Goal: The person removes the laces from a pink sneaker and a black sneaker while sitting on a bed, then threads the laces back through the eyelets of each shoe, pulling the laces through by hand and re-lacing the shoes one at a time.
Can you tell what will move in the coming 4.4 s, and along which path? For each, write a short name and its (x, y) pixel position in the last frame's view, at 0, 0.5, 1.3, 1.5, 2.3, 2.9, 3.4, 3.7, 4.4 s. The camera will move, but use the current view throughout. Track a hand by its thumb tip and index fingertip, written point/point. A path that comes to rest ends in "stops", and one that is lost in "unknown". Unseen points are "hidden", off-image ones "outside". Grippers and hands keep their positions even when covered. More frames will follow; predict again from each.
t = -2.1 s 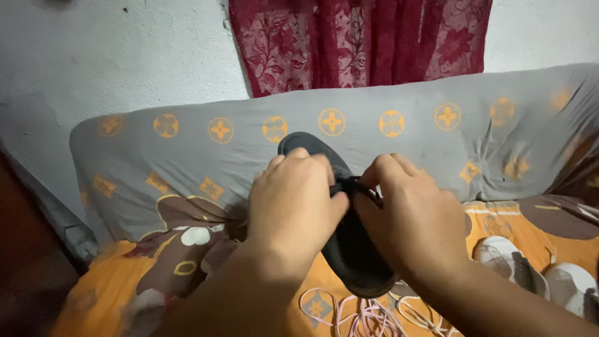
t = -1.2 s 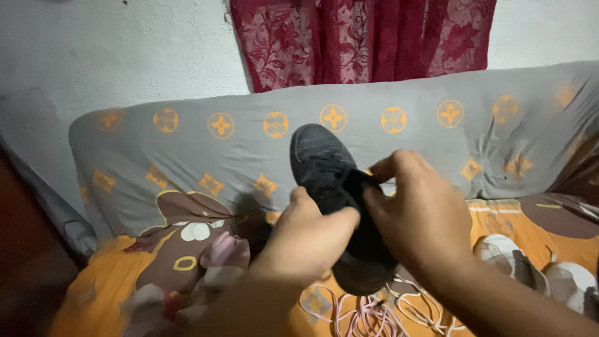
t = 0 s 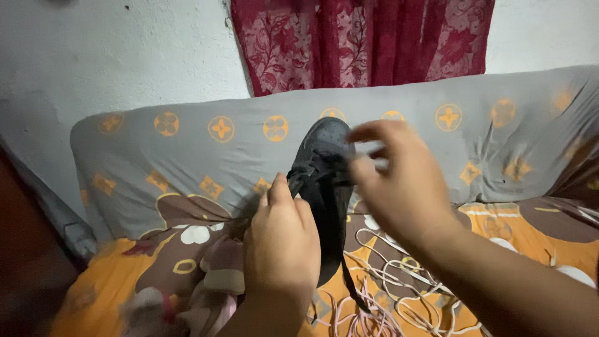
black sneaker: (324, 195) (296, 197) (281, 201) (248, 204) (337, 243) (332, 237) (358, 240) (362, 244) (369, 229)
black shoelace: (323, 167) (338, 169) (299, 183) (316, 204) (333, 197) (293, 212) (307, 182) (321, 178) (319, 178)
left hand: (296, 195)/(277, 171) (262, 195)/(250, 185) (248, 191)/(242, 194) (217, 195)/(207, 184) (303, 207)/(294, 175) (270, 178)/(279, 185) (264, 158)/(266, 176) (266, 156)/(283, 170) (225, 164)/(246, 177)
right hand: (356, 162)/(354, 144) (379, 162)/(380, 167) (342, 183)/(334, 190) (406, 165)/(394, 169) (337, 209)/(362, 224) (355, 204)/(373, 212) (377, 207)/(398, 217) (385, 212)/(401, 221) (395, 206)/(411, 215)

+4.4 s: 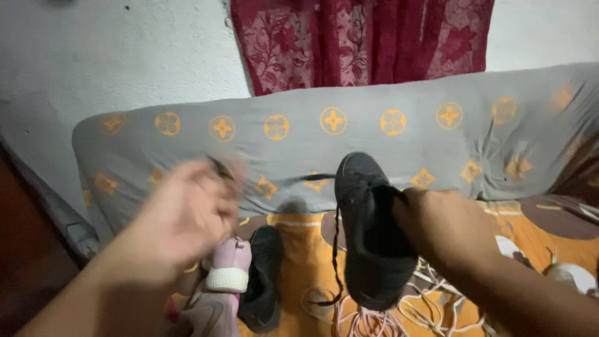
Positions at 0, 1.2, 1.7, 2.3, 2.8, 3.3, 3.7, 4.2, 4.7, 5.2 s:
black sneaker: (373, 229) (324, 207) (290, 210) (281, 213) (297, 211) (328, 211) (330, 237) (338, 248) (356, 265) (360, 247)
black shoelace: (323, 179) (333, 170) (332, 161) (358, 155) (287, 177) (324, 173) (336, 196) (304, 264) (311, 264) (317, 235)
left hand: (230, 165)/(251, 177) (297, 202)/(276, 213) (274, 202)/(249, 197) (264, 202)/(245, 205) (275, 197)/(259, 202) (310, 193)/(276, 156) (310, 189)/(311, 180) (315, 206)/(310, 220) (334, 201)/(330, 222) (317, 200)/(314, 226)
right hand: (399, 207)/(414, 216) (366, 163)/(361, 172) (398, 130)/(384, 131) (486, 115)/(470, 106) (355, 213)/(368, 216) (348, 212)/(357, 216) (349, 224)/(354, 224) (371, 224)/(372, 224) (377, 236)/(384, 238) (391, 224)/(400, 223)

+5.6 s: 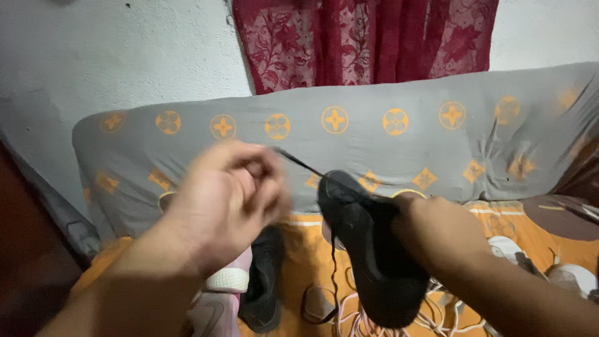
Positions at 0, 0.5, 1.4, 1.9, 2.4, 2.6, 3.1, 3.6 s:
black sneaker: (371, 247) (386, 251) (344, 234) (324, 235) (299, 252) (306, 240) (289, 248) (310, 247)
black shoelace: (314, 173) (279, 185) (329, 192) (326, 188) (325, 196) (324, 205) (361, 163) (320, 212)
left hand: (267, 141)/(295, 159) (211, 153)/(212, 168) (324, 223)/(307, 240) (298, 216)/(283, 231) (275, 235)/(261, 247) (278, 229)/(267, 246) (265, 228)/(254, 247) (287, 228)/(272, 244)
right hand: (404, 223)/(406, 216) (417, 227)/(418, 226) (341, 213)/(348, 186) (363, 181)/(352, 189) (385, 160)/(377, 176) (352, 203)/(350, 231) (471, 105)/(453, 101) (348, 232)/(353, 223)

